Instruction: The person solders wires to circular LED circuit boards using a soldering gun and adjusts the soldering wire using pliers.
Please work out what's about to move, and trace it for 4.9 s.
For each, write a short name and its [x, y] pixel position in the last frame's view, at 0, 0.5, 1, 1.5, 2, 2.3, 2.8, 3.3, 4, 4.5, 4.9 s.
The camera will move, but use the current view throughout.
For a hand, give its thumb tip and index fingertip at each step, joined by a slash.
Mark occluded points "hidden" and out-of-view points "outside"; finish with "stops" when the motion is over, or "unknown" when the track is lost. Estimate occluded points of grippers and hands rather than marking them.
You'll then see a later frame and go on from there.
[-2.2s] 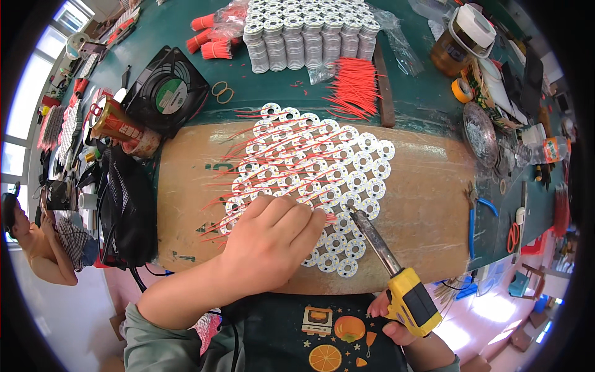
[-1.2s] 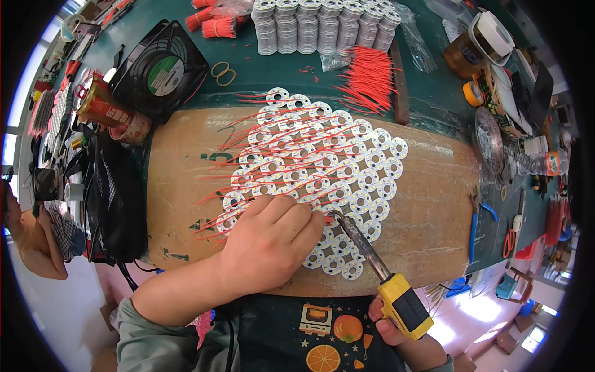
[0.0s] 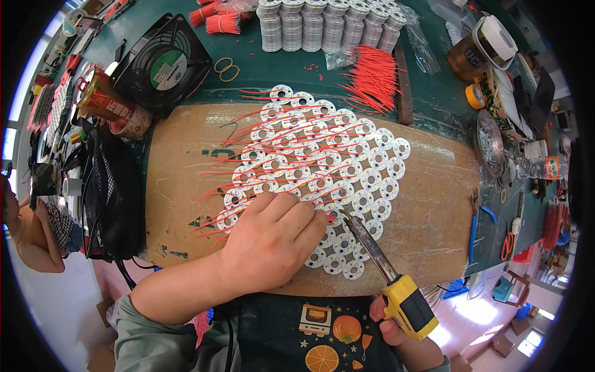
yellow soldering gun: [401, 291] [403, 299] [398, 298] [395, 296] [402, 298] [399, 302] [394, 304] [392, 302] [406, 301] [414, 297] [413, 297]
small bunch of red wires: [331, 219] [333, 230] [334, 225] [334, 225] [334, 225] [327, 234] [322, 237] [322, 236] [318, 237] [336, 218] [334, 217]
left hand: [311, 234]/[317, 217] [306, 249]/[324, 226] [310, 244]/[326, 227] [310, 242]/[325, 227] [310, 242]/[322, 227] [299, 247]/[318, 231] [291, 251]/[312, 238] [294, 252]/[311, 238] [300, 255]/[310, 237] [319, 220]/[322, 213] [314, 221]/[320, 211]
right hand: [370, 322]/[376, 316] [375, 328]/[380, 319] [369, 329]/[376, 321] [370, 325]/[376, 322] [374, 330]/[380, 320] [372, 337]/[375, 321] [371, 333]/[371, 312] [372, 330]/[369, 310] [379, 332]/[381, 321] [392, 328]/[388, 317] [390, 327]/[387, 318]

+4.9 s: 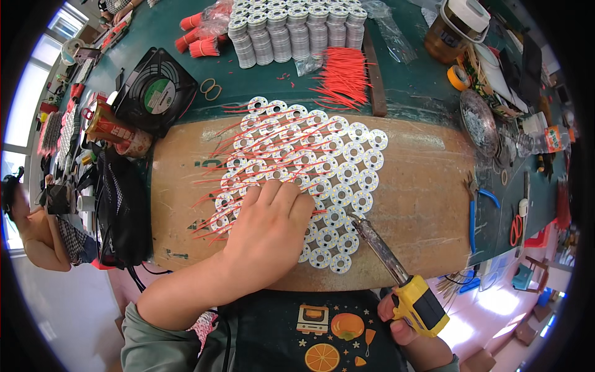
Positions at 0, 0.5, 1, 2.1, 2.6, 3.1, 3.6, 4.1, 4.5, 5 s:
yellow soldering gun: [412, 291] [390, 302] [390, 301] [389, 301] [406, 300] [389, 307] [384, 306] [385, 305] [394, 302] [394, 309]
small bunch of red wires: [318, 213] [313, 245] [314, 247] [314, 245] [311, 252] [299, 252] [297, 253] [297, 253] [297, 253] [301, 262]
left hand: [299, 218]/[303, 208] [286, 255]/[300, 243] [286, 258]/[304, 244] [286, 256]/[306, 245] [285, 257]/[304, 246] [274, 267]/[290, 256] [275, 267]/[288, 256] [275, 267]/[288, 256] [276, 265]/[288, 255] [278, 276]/[290, 261]
right hand: [389, 324]/[387, 314] [373, 333]/[371, 308] [371, 333]/[369, 308] [371, 331]/[369, 307] [378, 340]/[381, 319] [373, 341]/[380, 322] [369, 341]/[367, 315] [368, 338]/[368, 314] [379, 334]/[378, 325] [376, 344]/[382, 323]

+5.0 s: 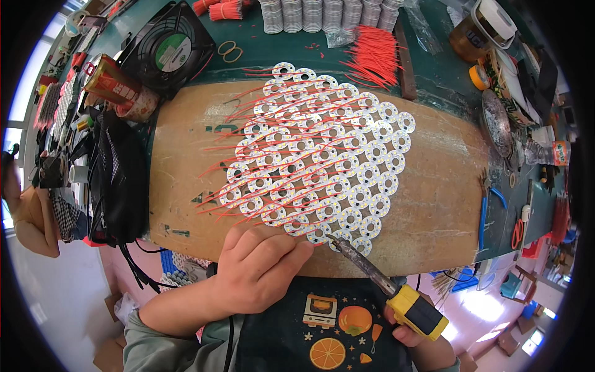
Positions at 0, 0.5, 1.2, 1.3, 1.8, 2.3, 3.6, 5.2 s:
small bunch of red wires: [317, 245] [317, 241] [316, 241] [316, 242] [316, 242] [328, 243] [332, 240] [335, 238]
left hand: [290, 260]/[307, 244] [291, 255]/[311, 246] [292, 254]/[311, 246] [293, 255]/[312, 246] [290, 255]/[310, 245] [310, 255]/[323, 249] [311, 253]/[324, 242] [315, 252]/[332, 244]

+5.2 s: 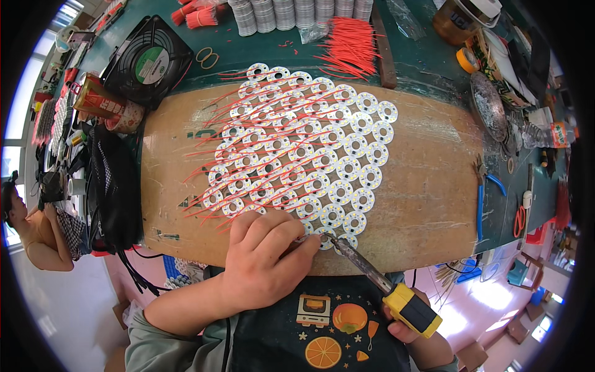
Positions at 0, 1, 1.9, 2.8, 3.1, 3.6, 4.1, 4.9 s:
yellow soldering gun: [400, 299] [390, 307] [473, 237] [470, 216] [469, 215] [474, 214] [422, 284] [397, 307]
small bunch of red wires: hidden hidden hidden [354, 28] [336, 27] [336, 114] [326, 244] [326, 254]
left hand: [301, 250]/[316, 241] [303, 252]/[319, 241] [307, 185]/[318, 169] [344, 38]/[339, 35] [322, 36]/[313, 31] [280, 49]/[277, 48] [300, 257]/[318, 238] [301, 266]/[318, 250]
right hand: [383, 330]/[380, 304] [371, 331]/[376, 304] [454, 285]/[444, 235] [458, 266]/[441, 220] [458, 266]/[440, 220] [463, 264]/[443, 218] [396, 323]/[397, 293] [379, 335]/[384, 311]

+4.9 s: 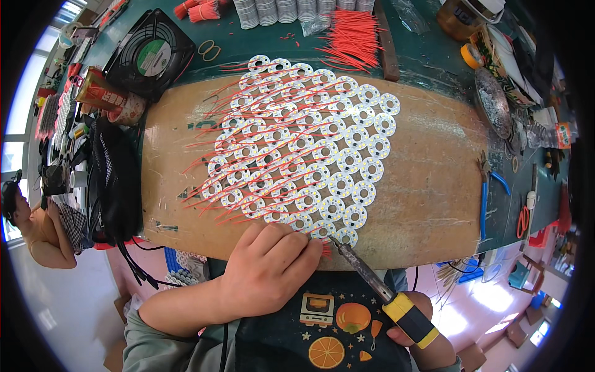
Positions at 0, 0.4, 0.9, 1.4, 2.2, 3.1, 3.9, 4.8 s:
yellow soldering gun: [398, 306] [398, 308] [396, 309] [396, 308] [405, 303] [390, 297] [389, 296] [395, 303]
small bunch of red wires: [325, 248] [326, 248] [327, 248] [327, 248] [316, 257] [317, 232] [317, 231] [320, 239]
left hand: [300, 261]/[317, 245] [300, 261]/[317, 245] [302, 261]/[316, 245] [302, 261]/[316, 244] [289, 265]/[304, 250] [296, 246]/[308, 224] [289, 242]/[307, 226] [291, 248]/[309, 233]
right hand: [378, 334]/[384, 309] [376, 334]/[384, 314] [374, 333]/[380, 314] [380, 337]/[381, 315] [384, 333]/[395, 313] [374, 327]/[379, 301] [366, 323]/[374, 305] [377, 333]/[382, 307]

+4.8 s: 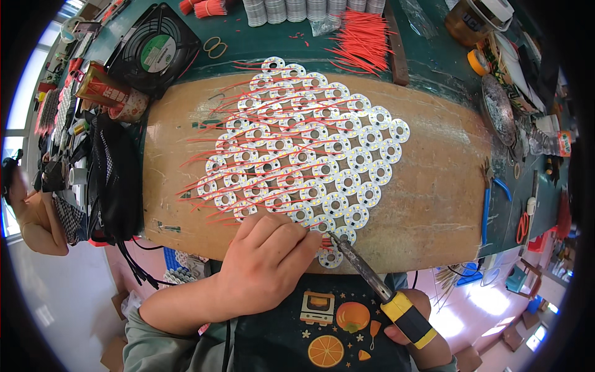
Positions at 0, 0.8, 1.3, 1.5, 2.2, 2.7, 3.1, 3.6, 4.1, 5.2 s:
yellow soldering gun: [397, 306] [399, 306] [404, 316] [401, 316] [397, 315] [395, 314] [403, 317] [400, 320] [398, 319] [408, 306]
small bunch of red wires: [325, 243] [324, 241] [321, 269] [323, 269] [329, 261] [329, 261] [327, 261] [329, 268] [329, 264] [335, 242]
left hand: [296, 251]/[315, 236] [305, 254]/[312, 238] [296, 275]/[311, 261] [299, 277]/[314, 264] [302, 270]/[320, 259] [302, 269]/[321, 256] [300, 268]/[322, 256] [304, 274]/[322, 265] [304, 273]/[322, 263] [309, 255]/[329, 242]
right hand: [379, 335]/[383, 310] [379, 331]/[384, 305] [387, 342]/[390, 316] [382, 342]/[387, 315] [379, 341]/[384, 318] [375, 339]/[385, 317] [384, 344]/[388, 317] [383, 346]/[387, 321] [380, 344]/[388, 322] [387, 335]/[386, 310]

